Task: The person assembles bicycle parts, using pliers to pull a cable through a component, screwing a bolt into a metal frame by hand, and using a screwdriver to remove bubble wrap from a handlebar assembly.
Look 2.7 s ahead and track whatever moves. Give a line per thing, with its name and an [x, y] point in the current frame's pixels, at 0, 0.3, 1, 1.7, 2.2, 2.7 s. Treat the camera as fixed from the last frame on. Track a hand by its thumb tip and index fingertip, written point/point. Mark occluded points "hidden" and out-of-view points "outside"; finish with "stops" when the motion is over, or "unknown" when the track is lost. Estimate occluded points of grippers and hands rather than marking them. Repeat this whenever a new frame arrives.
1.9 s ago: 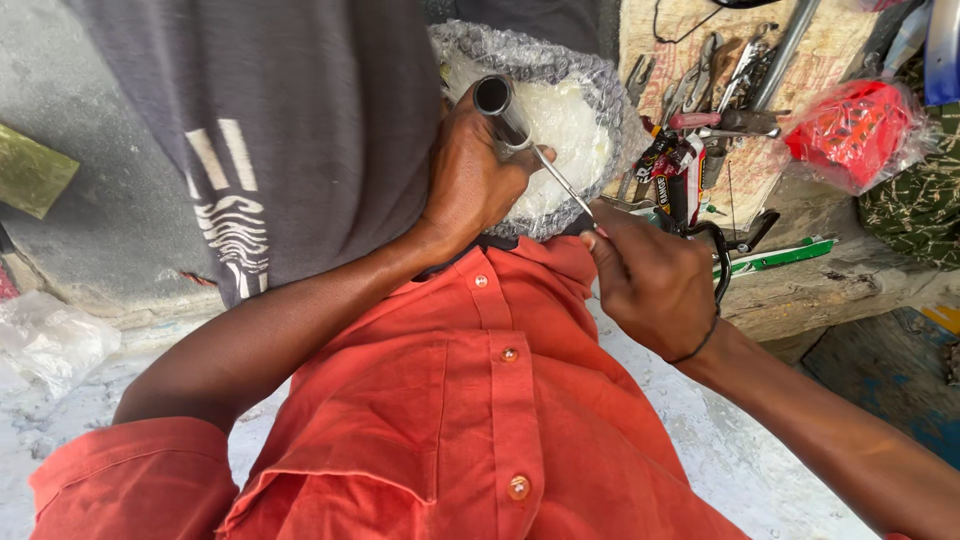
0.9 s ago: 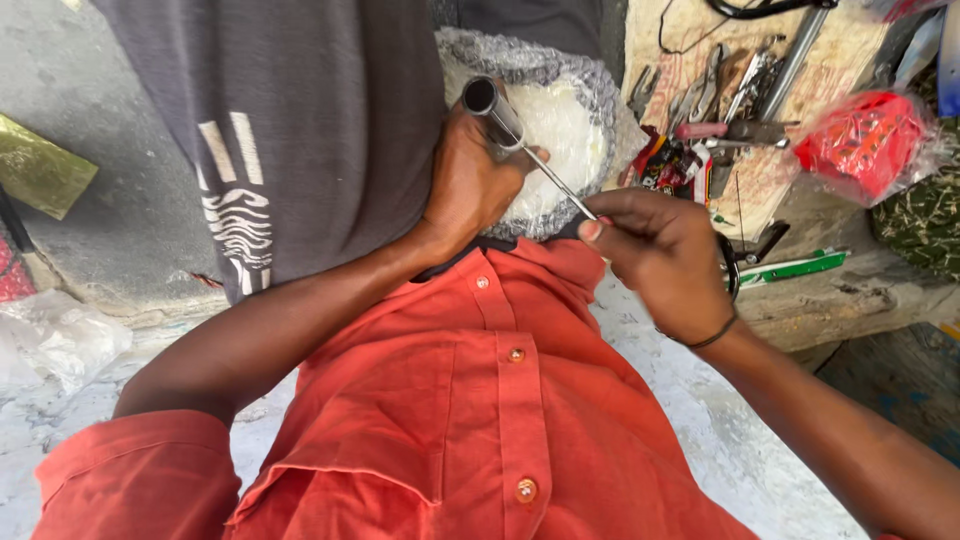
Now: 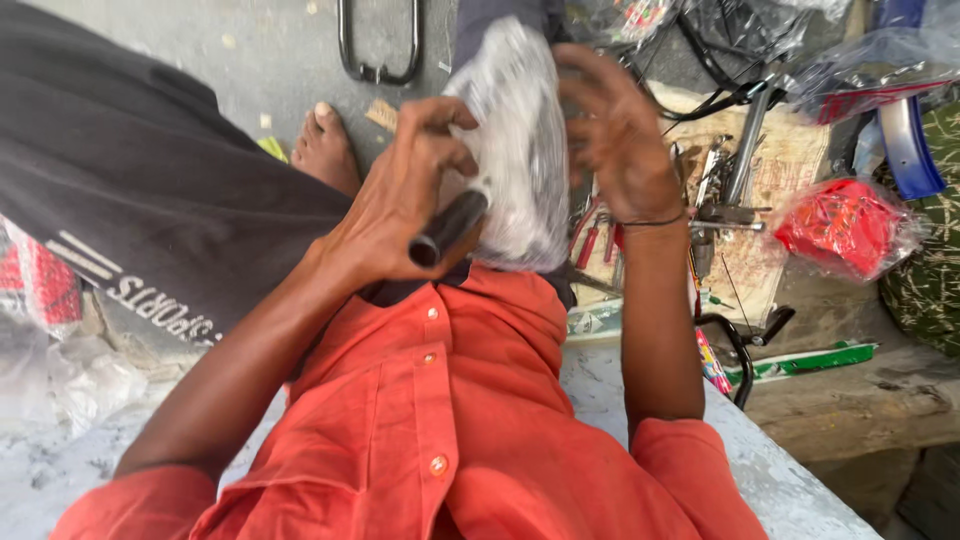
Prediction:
bubble-wrapped bicycle saddle with post: [507, 153] [579, 147] [562, 15] outside outside outside
black metal backrest frame with wrapped pad: [378, 42] [378, 42] outside [213, 20] [207, 30] hidden
left hand: [479, 207]/[468, 147] [433, 169]/[388, 61] outside outside outside unknown
right hand: [623, 107]/[580, 65] [670, 118]/[681, 104] [672, 31]/[663, 23] outside outside outside

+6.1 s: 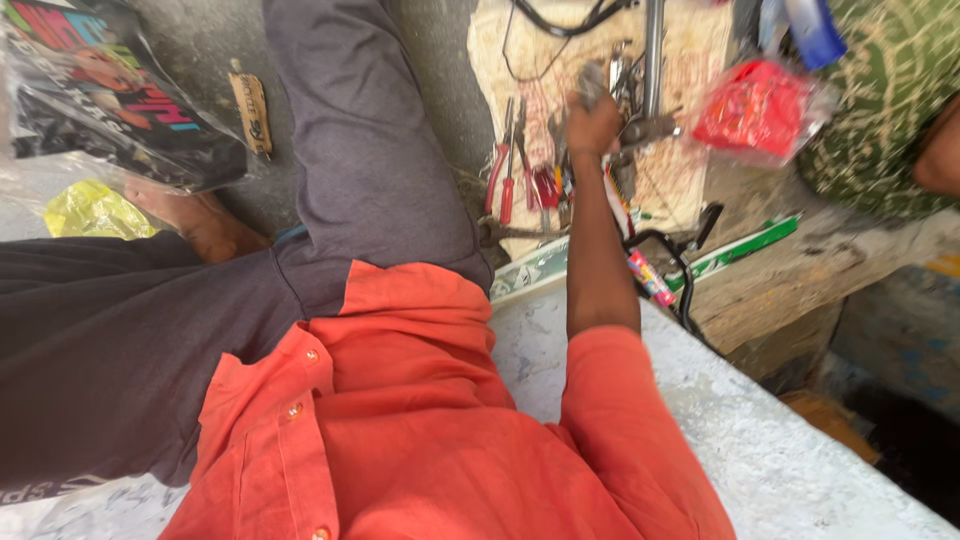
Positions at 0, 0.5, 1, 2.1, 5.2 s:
bubble-wrapped bicycle saddle with post: hidden [4, 101] hidden [87, 155] [110, 142]
silver slip-joint pliers: [590, 90] [539, 108] [548, 117] [221, 201] hidden
right hand: [575, 94]/[599, 92] [536, 94]/[537, 90] [593, 45]/[585, 63] [283, 263]/[320, 277] unknown

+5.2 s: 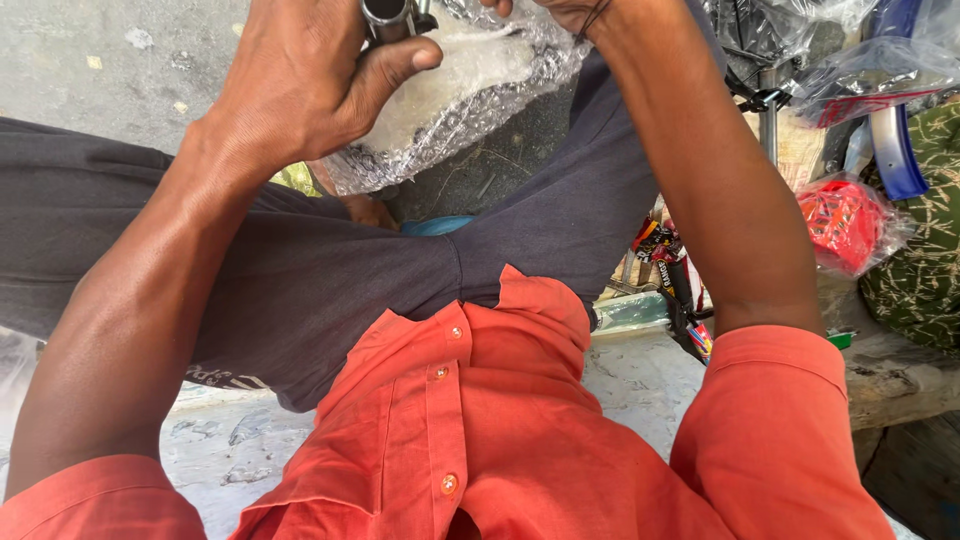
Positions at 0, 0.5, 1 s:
bubble-wrapped bicycle saddle with post: [450, 83] [457, 103] [445, 40]
small metal bolt: [413, 24] [448, 53] [441, 67]
left hand: [418, 62]/[377, 22] [447, 72]/[407, 38] [455, 107]/[402, 39]

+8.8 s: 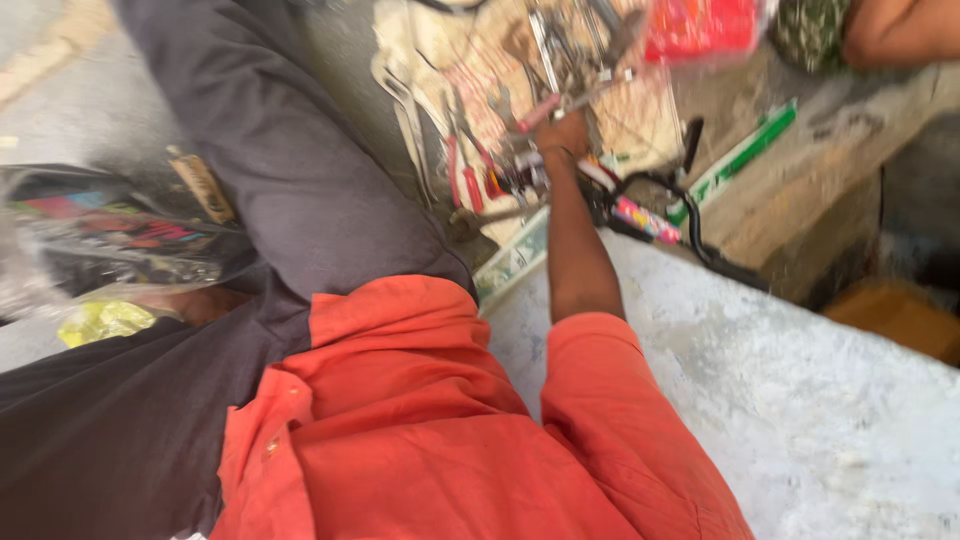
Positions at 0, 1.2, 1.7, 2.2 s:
bubble-wrapped bicycle saddle with post: hidden hidden [88, 124] [98, 185]
black metal backrest frame with wrapped pad: [120, 228] hidden [117, 261] [100, 285]
long silver wrench: hidden [163, 168] [216, 207] outside
right hand: [562, 125]/[582, 122] [157, 172]/[156, 178] [182, 171]/[191, 168] outside

